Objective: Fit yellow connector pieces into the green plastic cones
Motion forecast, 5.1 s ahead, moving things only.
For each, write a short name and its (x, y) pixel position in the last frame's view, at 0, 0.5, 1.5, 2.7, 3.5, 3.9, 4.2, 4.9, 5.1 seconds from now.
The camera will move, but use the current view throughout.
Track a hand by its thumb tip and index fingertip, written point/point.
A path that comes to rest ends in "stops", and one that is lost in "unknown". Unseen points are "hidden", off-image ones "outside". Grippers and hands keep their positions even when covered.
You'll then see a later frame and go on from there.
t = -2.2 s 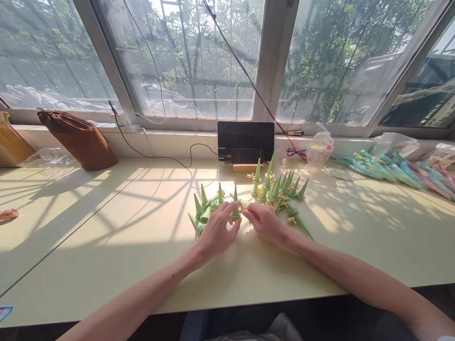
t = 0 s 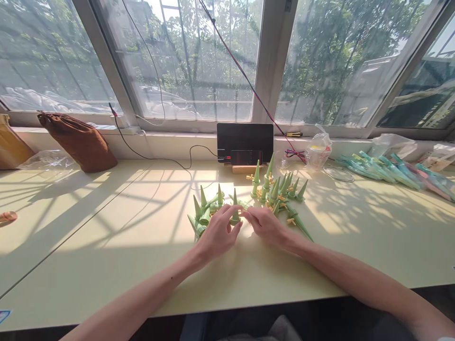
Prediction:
green plastic cone: (235, 208) (235, 209) (236, 210) (235, 208) (238, 218) (241, 222) (246, 217) stops
left hand: (241, 223)/(246, 210) (240, 223)/(246, 211) (242, 224)/(247, 212) (241, 222)/(245, 210) (243, 232)/(238, 195) (242, 234)/(242, 199) (240, 228)/(242, 199) (245, 232)/(248, 206) (245, 232)/(248, 206)
right hand: (246, 213)/(254, 225) (246, 215)/(251, 222) (247, 211)/(256, 223) (247, 213)/(254, 223) (243, 215)/(242, 213) (243, 217)/(254, 224) (248, 210)/(252, 216) (251, 209)/(249, 209) (253, 209)/(249, 203)

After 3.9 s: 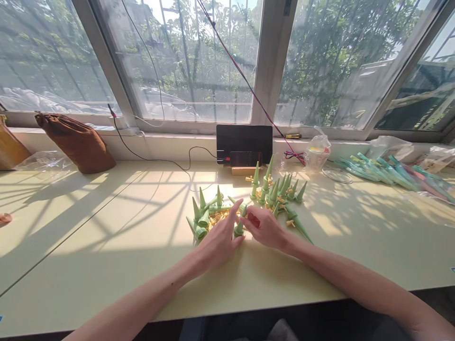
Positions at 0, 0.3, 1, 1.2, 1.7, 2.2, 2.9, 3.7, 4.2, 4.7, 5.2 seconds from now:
green plastic cone: (240, 224) (245, 219) (248, 216) stops
left hand: (241, 236)/(241, 201) (240, 230)/(241, 200) (245, 234)/(247, 207) (244, 234)/(247, 208) (245, 237)/(249, 210) (236, 232)/(236, 241) (243, 234)/(230, 243) (241, 236)/(229, 246) (245, 239)/(233, 249) (245, 252)/(235, 260) (245, 247)/(236, 258)
right hand: (243, 219)/(254, 226) (247, 212)/(252, 218) (251, 211)/(248, 211) (253, 211)/(248, 205) (252, 211)/(249, 203) (245, 232)/(240, 235) (281, 140)/(285, 145) unknown

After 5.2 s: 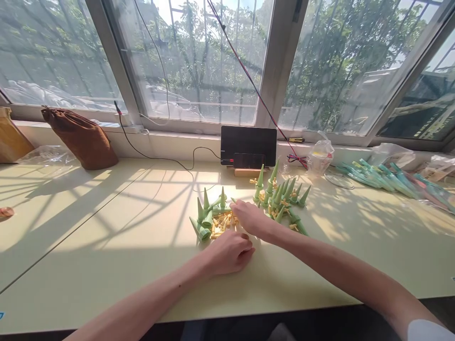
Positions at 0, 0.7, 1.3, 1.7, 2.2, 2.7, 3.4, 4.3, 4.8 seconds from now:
green plastic cone: (220, 210) (220, 208) (248, 187) (252, 218) (254, 217) (255, 222) (223, 185) stops
left hand: (248, 249)/(240, 259) (249, 248)/(238, 256) (238, 217)/(238, 237) (233, 203)/(240, 213) (253, 227)/(251, 220) (256, 235)/(261, 230) (231, 200)/(232, 198) (233, 203)/(234, 203) (231, 200)/(231, 204)
right hand: (240, 213)/(236, 217) (243, 211)/(238, 215) (271, 194)/(266, 197) (262, 201)/(262, 211) (260, 199)/(261, 209) (262, 200)/(261, 211) (248, 216)/(245, 217) (240, 231)/(237, 234) (236, 242)/(228, 242)

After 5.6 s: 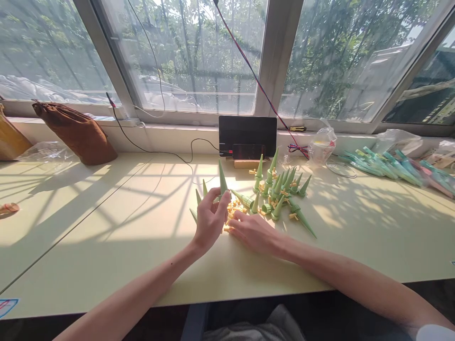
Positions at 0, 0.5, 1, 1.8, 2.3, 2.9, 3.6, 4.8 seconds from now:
green plastic cone: (223, 182) (225, 183) (229, 186) (237, 190) (238, 189) (245, 197) (243, 198) (245, 203)
yellow connector piece: hidden hidden (240, 218) (239, 218) (243, 209) (248, 208) (247, 208) (244, 212)
left hand: (230, 194)/(230, 197) (232, 195)/(231, 200) (238, 201)/(236, 200) (244, 206)/(241, 205) (243, 201)/(238, 209) (248, 214)/(247, 213) (247, 215)/(244, 211) (245, 214)/(249, 207)
right hand: (233, 230)/(235, 231) (235, 227)/(238, 231) (244, 225)/(243, 227) (242, 227)/(237, 225) (250, 218)/(245, 215) (252, 215)/(249, 211) (252, 214)/(248, 212) (252, 213)/(247, 215)

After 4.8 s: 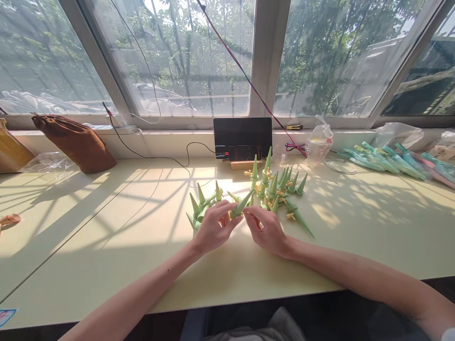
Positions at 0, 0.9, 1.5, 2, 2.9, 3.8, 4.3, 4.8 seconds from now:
right hand: (248, 215)/(243, 218) (248, 215)/(243, 216) (247, 214)/(244, 214) (249, 214)/(244, 218) (247, 210)/(243, 213) (279, 171)/(280, 180) (279, 168)/(282, 179) (287, 157)/(287, 168)

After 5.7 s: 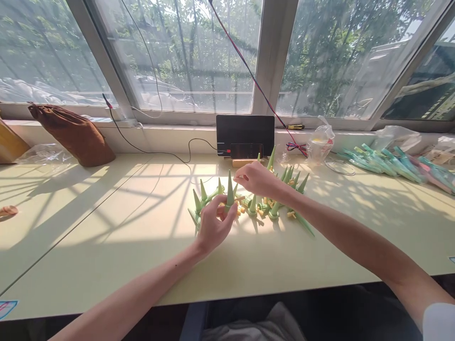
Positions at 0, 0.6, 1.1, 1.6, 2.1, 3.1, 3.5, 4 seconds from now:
green plastic cone: (252, 207) (252, 207) (256, 212) (283, 211) (283, 216) hidden hidden hidden
green plastic cone: (230, 192) (234, 193) (234, 193) (235, 195) (233, 193) (227, 191) (222, 188) (231, 191)
right hand: (237, 178)/(242, 187) (255, 189)/(261, 198) (263, 197)/(270, 201) (285, 199)/(293, 202) (274, 203)/(280, 209) (256, 219)/(252, 211) (238, 217)/(238, 218) (249, 202)/(247, 203)

